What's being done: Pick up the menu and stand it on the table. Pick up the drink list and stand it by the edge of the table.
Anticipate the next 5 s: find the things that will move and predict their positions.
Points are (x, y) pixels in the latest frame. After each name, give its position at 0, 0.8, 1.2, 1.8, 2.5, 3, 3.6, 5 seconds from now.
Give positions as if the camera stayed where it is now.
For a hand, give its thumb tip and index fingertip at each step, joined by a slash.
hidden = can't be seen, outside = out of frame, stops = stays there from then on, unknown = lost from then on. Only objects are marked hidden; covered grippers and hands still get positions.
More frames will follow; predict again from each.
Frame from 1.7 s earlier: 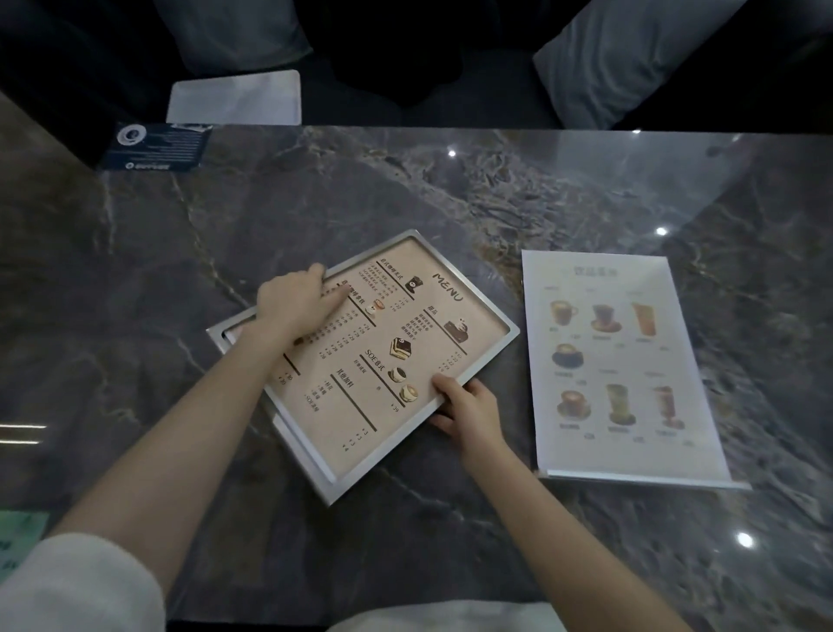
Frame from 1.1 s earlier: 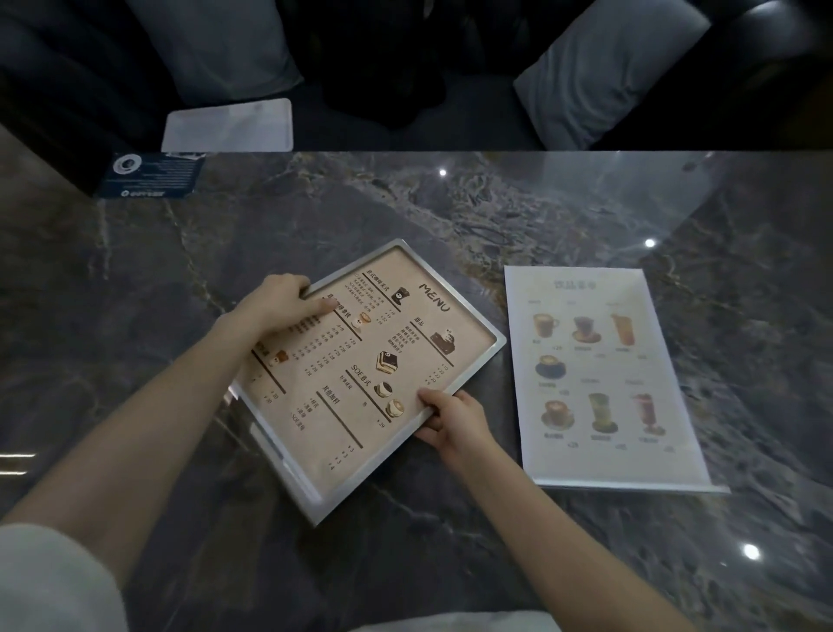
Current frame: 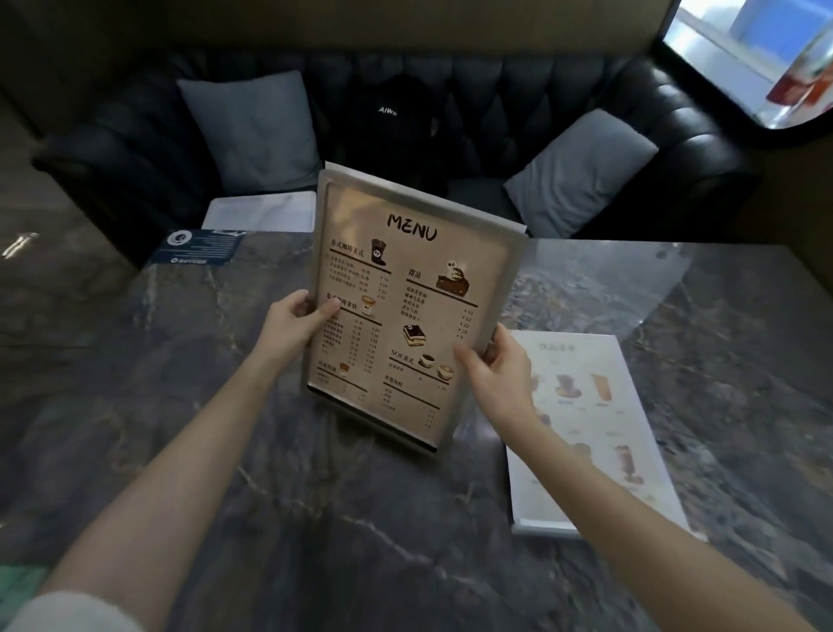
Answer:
brown menu in metal stand: (397, 310) (396, 331) (391, 337) (390, 344) (389, 345) (389, 345) (389, 345) hidden
white drink list in acrylic stand: (582, 424) (582, 424) (582, 424) (582, 424) (582, 424) (574, 430) (597, 413) outside
left hand: (339, 300)/(335, 303) (338, 319)/(336, 314) (336, 327)/(333, 321) (335, 329)/(328, 312) (500, 454)/(510, 407) (519, 443)/(503, 440) (531, 428)/(524, 424) outside
right hand: (458, 343)/(461, 328) (453, 368)/(455, 359) (449, 376)/(453, 367) (450, 388)/(450, 366) (626, 424)/(618, 399) (627, 491)/(652, 452) (650, 483)/(665, 456) outside

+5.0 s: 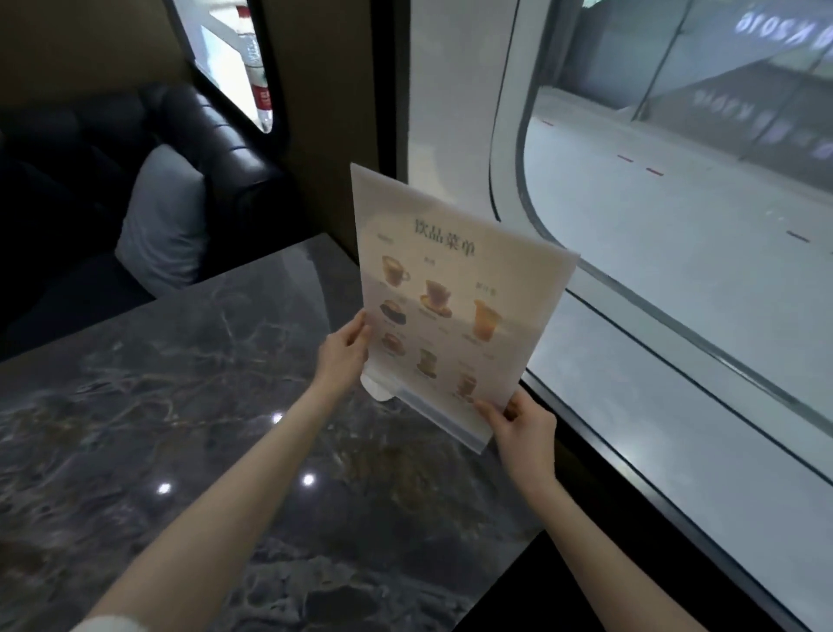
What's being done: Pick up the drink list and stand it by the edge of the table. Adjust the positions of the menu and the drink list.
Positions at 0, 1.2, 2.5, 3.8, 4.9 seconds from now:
white drink list in acrylic stand: (440, 315) (472, 318) (461, 324) stops
left hand: (368, 323)/(362, 305) (409, 315)/(407, 302) (314, 374)/(307, 386) outside outside
right hand: (478, 400)/(483, 381) (490, 404)/(496, 403) (394, 389)/(395, 392) outside outside

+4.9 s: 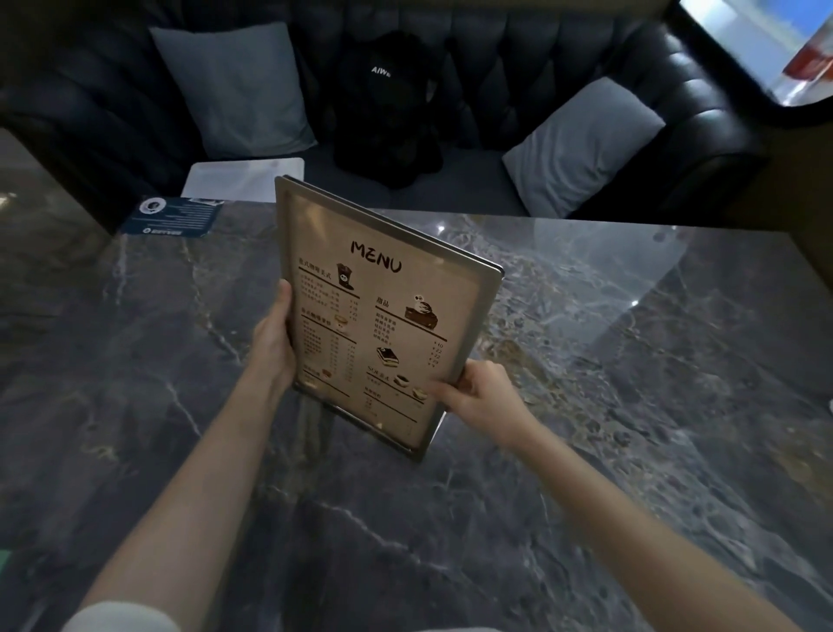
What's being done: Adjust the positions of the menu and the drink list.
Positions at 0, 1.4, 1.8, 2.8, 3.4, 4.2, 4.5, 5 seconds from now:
brown menu in metal stand: (372, 326) outside outside outside outside outside outside outside
left hand: (295, 279)/(324, 289) (776, 193)/(765, 225) outside/(826, 222) outside outside outside outside outside
right hand: (429, 383)/(422, 370) outside outside outside outside outside outside outside

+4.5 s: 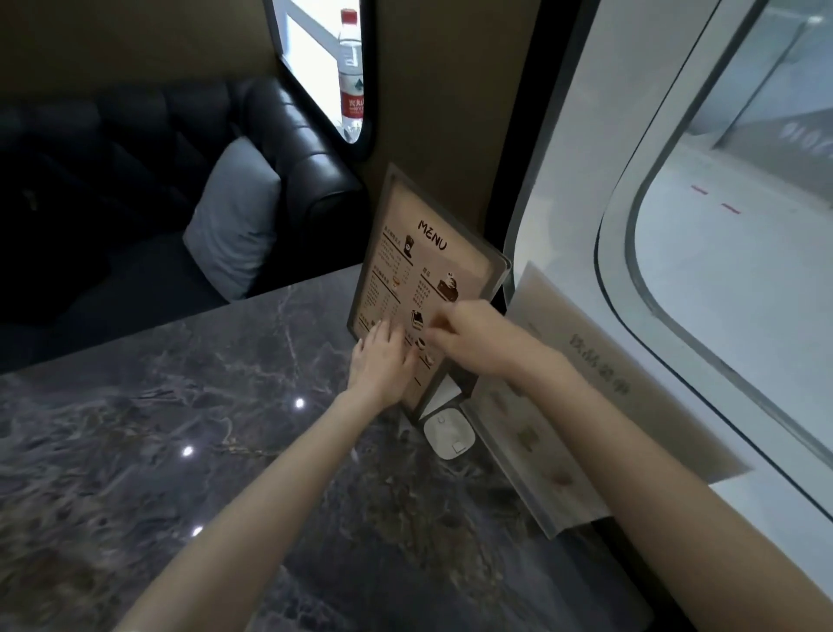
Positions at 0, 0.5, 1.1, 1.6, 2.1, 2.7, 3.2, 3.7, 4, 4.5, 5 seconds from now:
brown menu in metal stand: (416, 297) (415, 300) (419, 296) (422, 295) (423, 294) (444, 286) (460, 284) (463, 285) (463, 286) (460, 285) (467, 292)
left hand: (415, 342)/(401, 315) (402, 354)/(402, 352) (394, 359)/(412, 360) (390, 361)/(405, 361) (383, 365)/(400, 367) (402, 351)/(421, 353) (420, 350)/(435, 351) (426, 354)/(442, 357) (423, 358)/(442, 360) (426, 359)/(449, 360) (454, 378)/(459, 394)
right hand: (422, 326)/(424, 325) (448, 239)/(451, 217) (459, 239)/(461, 245) (460, 239)/(462, 245) (461, 233)/(464, 239) (485, 225)/(494, 233) (502, 223)/(511, 232) (505, 228)/(514, 236) (506, 229)/(512, 239) (504, 226)/(510, 235) (534, 256)/(538, 268)

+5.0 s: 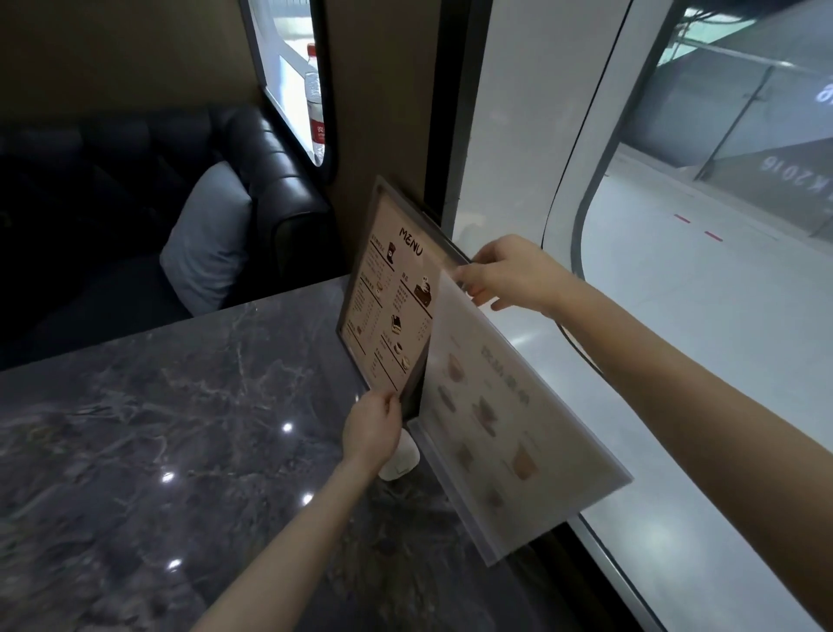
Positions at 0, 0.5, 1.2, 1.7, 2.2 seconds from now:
left hand: (391, 395)/(398, 411) (456, 479)/(435, 437) (442, 483)/(426, 442) (435, 487)/(418, 446) (434, 486)/(419, 444)
right hand: (451, 268)/(462, 280) (462, 311)/(481, 331) (516, 316)/(545, 331) (498, 318)/(512, 322) (488, 315)/(496, 325)

